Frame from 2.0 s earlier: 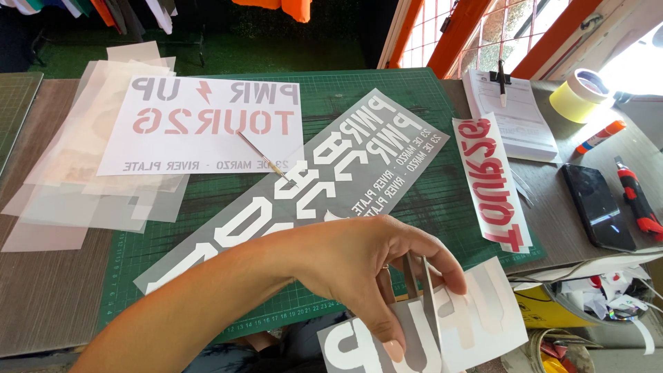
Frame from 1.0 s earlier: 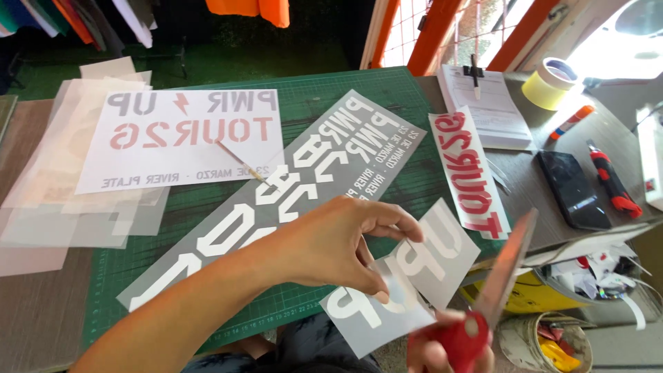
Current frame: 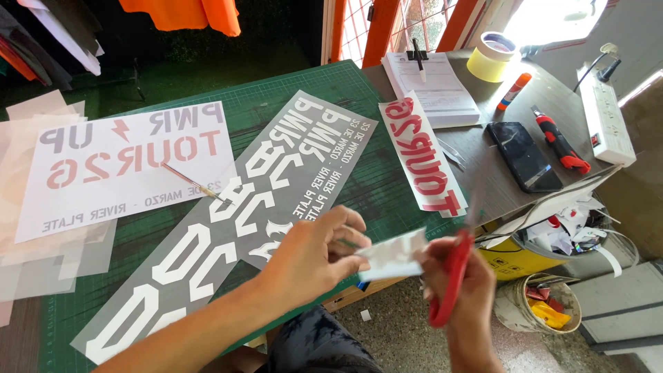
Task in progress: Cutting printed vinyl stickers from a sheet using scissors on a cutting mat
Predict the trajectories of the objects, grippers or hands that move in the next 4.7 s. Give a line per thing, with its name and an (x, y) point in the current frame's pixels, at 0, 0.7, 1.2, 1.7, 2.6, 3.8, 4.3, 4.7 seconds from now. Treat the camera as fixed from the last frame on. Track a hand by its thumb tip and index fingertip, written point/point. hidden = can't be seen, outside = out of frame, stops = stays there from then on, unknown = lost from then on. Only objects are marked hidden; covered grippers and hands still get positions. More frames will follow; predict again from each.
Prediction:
red-handled scissors: (461, 243) (496, 159) (414, 302) (377, 340) (355, 318) (393, 304) (329, 244) (306, 247)
white UP vinyl sticker: (394, 257) (443, 178) stops
long AC DC PWR vinyl sheet: (240, 207) (240, 207) (244, 218) (226, 251) (225, 249) (204, 267) (194, 276) (196, 279)
small white numeral vinyl sticker: hidden (275, 243) (270, 253) (236, 300) (232, 304) (201, 332) (192, 337) (189, 341)
left hand: (367, 270)/(362, 237) (204, 351)/(190, 282) (308, 318)/(293, 283) (241, 345)/(247, 333) (243, 356)/(252, 346) (208, 369)/(220, 368) (198, 355)/(203, 348) (207, 364)/(211, 357)
right hand: (425, 259)/(428, 251) (469, 174)/(476, 173) (432, 325)/(399, 329) (390, 367)/(362, 362) (356, 349)/(344, 349) (405, 332)/(387, 284) (351, 222)/(326, 223) (325, 225)/(298, 225)

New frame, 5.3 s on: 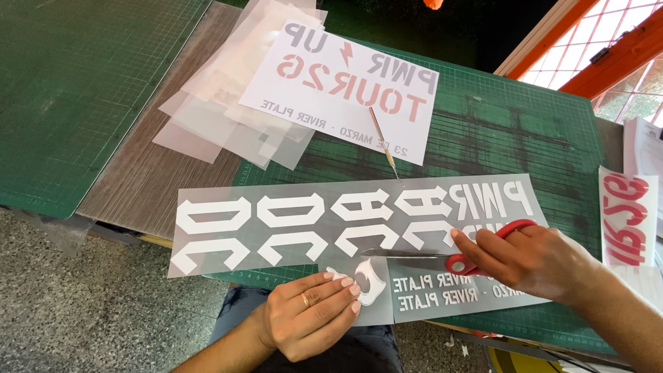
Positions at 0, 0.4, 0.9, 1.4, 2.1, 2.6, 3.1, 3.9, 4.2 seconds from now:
red-handled scissors: (448, 257) (430, 251) (432, 248) (422, 242) (414, 252) (413, 255) (413, 254) (417, 261) (418, 262)
long AC DC PWR vinyl sheet: (363, 223) (363, 223) (366, 222) (366, 226) (373, 228) (376, 230) stops
small white numeral vinyl sticker: (363, 287) (361, 287) (362, 290) (360, 294) (363, 299) (364, 301) (364, 299) (370, 299) (371, 298)
left hand: (351, 311)/(355, 308) (347, 310)/(350, 309) (343, 315)/(349, 311) (337, 321)/(348, 314) (338, 326)/(347, 319) (337, 330)/(350, 321) (337, 332)/(350, 320) (356, 325)/(361, 320) (357, 326)/(362, 322)
right hand: (477, 253)/(456, 235) (458, 243)/(437, 226) (458, 233)/(437, 223) (442, 217)/(424, 217) (438, 228)/(413, 226) (436, 230)/(411, 227) (433, 236)/(410, 229) (450, 240)/(424, 235) (449, 247)/(427, 236)

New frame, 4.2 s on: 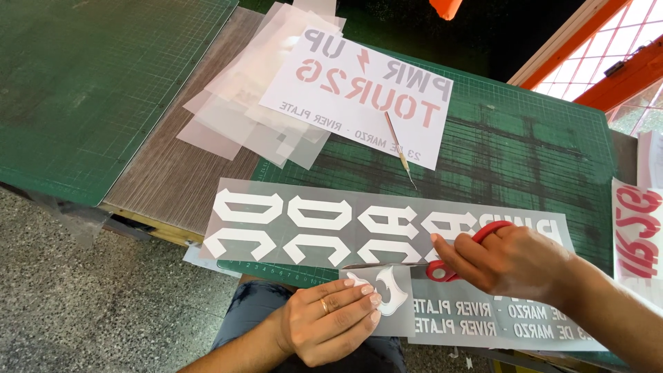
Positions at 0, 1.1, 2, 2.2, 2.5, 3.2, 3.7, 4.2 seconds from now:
red-handled scissors: (429, 265) (428, 257) outside outside outside outside outside outside
long AC DC PWR vinyl sheet: (390, 236) (388, 234) (396, 239) (389, 234) (398, 238) (380, 243) (405, 260) (541, 230)
small white numeral vinyl sticker: (381, 297) (359, 337) outside outside outside stops
left hand: (369, 323)/(374, 319) (334, 362)/(343, 360) (432, 339)/(435, 328) (417, 339)/(425, 323) (394, 372)/(399, 354) (390, 327)/(399, 342) outside (570, 182)/(584, 133)
right hand: (459, 252)/(438, 239) (457, 239)/(433, 228) outside outside outside outside outside outside

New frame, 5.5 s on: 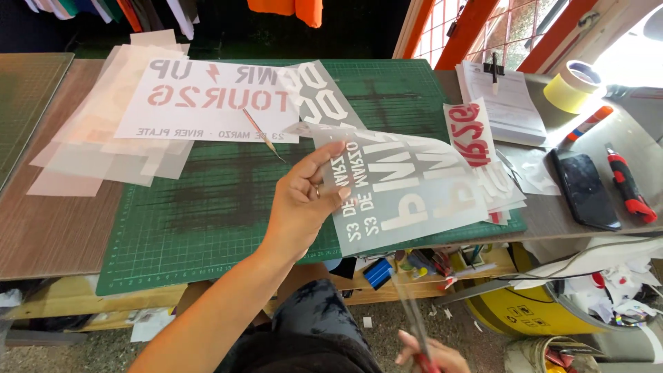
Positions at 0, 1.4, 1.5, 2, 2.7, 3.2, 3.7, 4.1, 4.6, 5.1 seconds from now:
red-handled scissors: (423, 347) (396, 302) (396, 302) (396, 304) (399, 310) (391, 310) stops
long AC DC PWR vinyl sheet: (357, 133) (372, 152) (372, 152) (374, 152) (377, 164) (370, 163) (386, 151) (392, 160) (394, 164) (402, 180)
23 DE MARZO RIVER PLATE vinyl strip: (357, 181) (359, 198) (359, 198) (361, 200) (367, 217) (356, 201) (350, 208) (351, 216) (351, 217) (357, 242)
left hand: (347, 191)/(341, 148) (360, 214)/(353, 163) (361, 214)/(354, 164) (363, 219)/(354, 166) (371, 246)/(365, 195) (352, 193)/(337, 142) (337, 189)/(336, 140) (342, 198)/(350, 153) (341, 202)/(348, 156) (348, 224)/(355, 174)
right hand: (405, 345)/(401, 334) (381, 329)/(372, 286) (378, 329)/(373, 287) (367, 322)/(370, 298) (376, 330)/(370, 327) (366, 324)/(366, 331) (370, 337)/(371, 348) (361, 331)/(357, 320) (358, 327)/(361, 323) (367, 323)/(358, 316)

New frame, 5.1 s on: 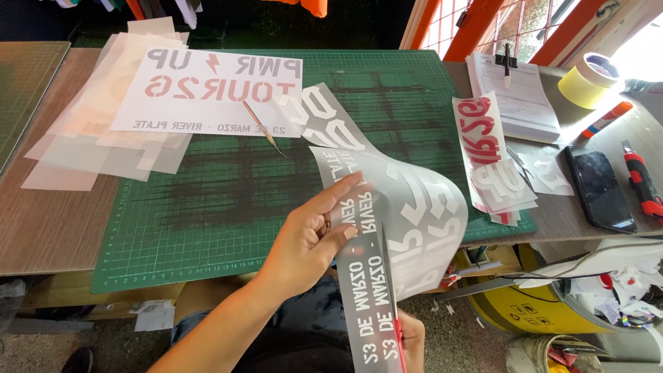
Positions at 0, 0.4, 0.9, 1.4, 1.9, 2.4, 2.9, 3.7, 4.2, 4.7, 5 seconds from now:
red-handled scissors: (396, 316) (396, 316) (392, 314) (392, 295) (392, 270) (390, 264) (394, 265) (399, 229) (365, 155) (371, 129) (358, 168)
long AC DC PWR vinyl sheet: (409, 181) (409, 181) (414, 176) (411, 181) (413, 185) (416, 177) (416, 176) (412, 208) (395, 201) (380, 163) (380, 163)
23 DE MARZO RIVER PLATE vinyl strip: (360, 247) (357, 254) (360, 262) (369, 293) (377, 307) (378, 311) (380, 314) (349, 283) (324, 245) (303, 218) (305, 205)
left hand: (352, 228)/(360, 175) (353, 236)/(361, 183) (347, 188)/(345, 145) (346, 210)/(347, 171) (354, 222)/(355, 181) (358, 223)/(357, 182) (359, 225)/(358, 187) (324, 211)/(317, 176) (300, 191)/(300, 171) (289, 170)/(288, 150) (292, 196)/(285, 156)
right hand: (369, 327)/(360, 320) (368, 332)/(359, 327) (364, 324)/(356, 321) (366, 321)/(371, 326) (376, 319)/(374, 314) (369, 310)/(370, 310) (377, 292)/(376, 294) (379, 251)/(378, 239) (344, 172)/(361, 174) (347, 164)/(354, 159) (327, 207)/(341, 196)

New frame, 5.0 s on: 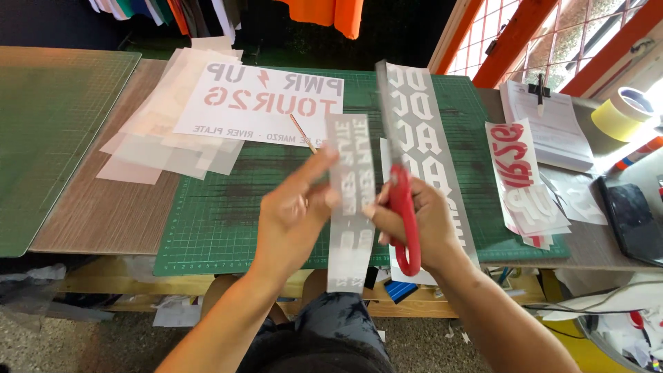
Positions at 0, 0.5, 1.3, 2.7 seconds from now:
red-handled scissors: (399, 178) (448, 233) (376, 300) (379, 303)
23 DE MARZO RIVER PLATE vinyl strip: (350, 207) (330, 176) (345, 161) (347, 162)
left hand: (344, 197)/(340, 161) (317, 215)/(312, 184) (342, 215)/(326, 168) (347, 222)/(335, 174)
right hand: (368, 212)/(380, 203) (409, 253)/(400, 254) (366, 336)/(342, 293) (354, 314)/(347, 304)

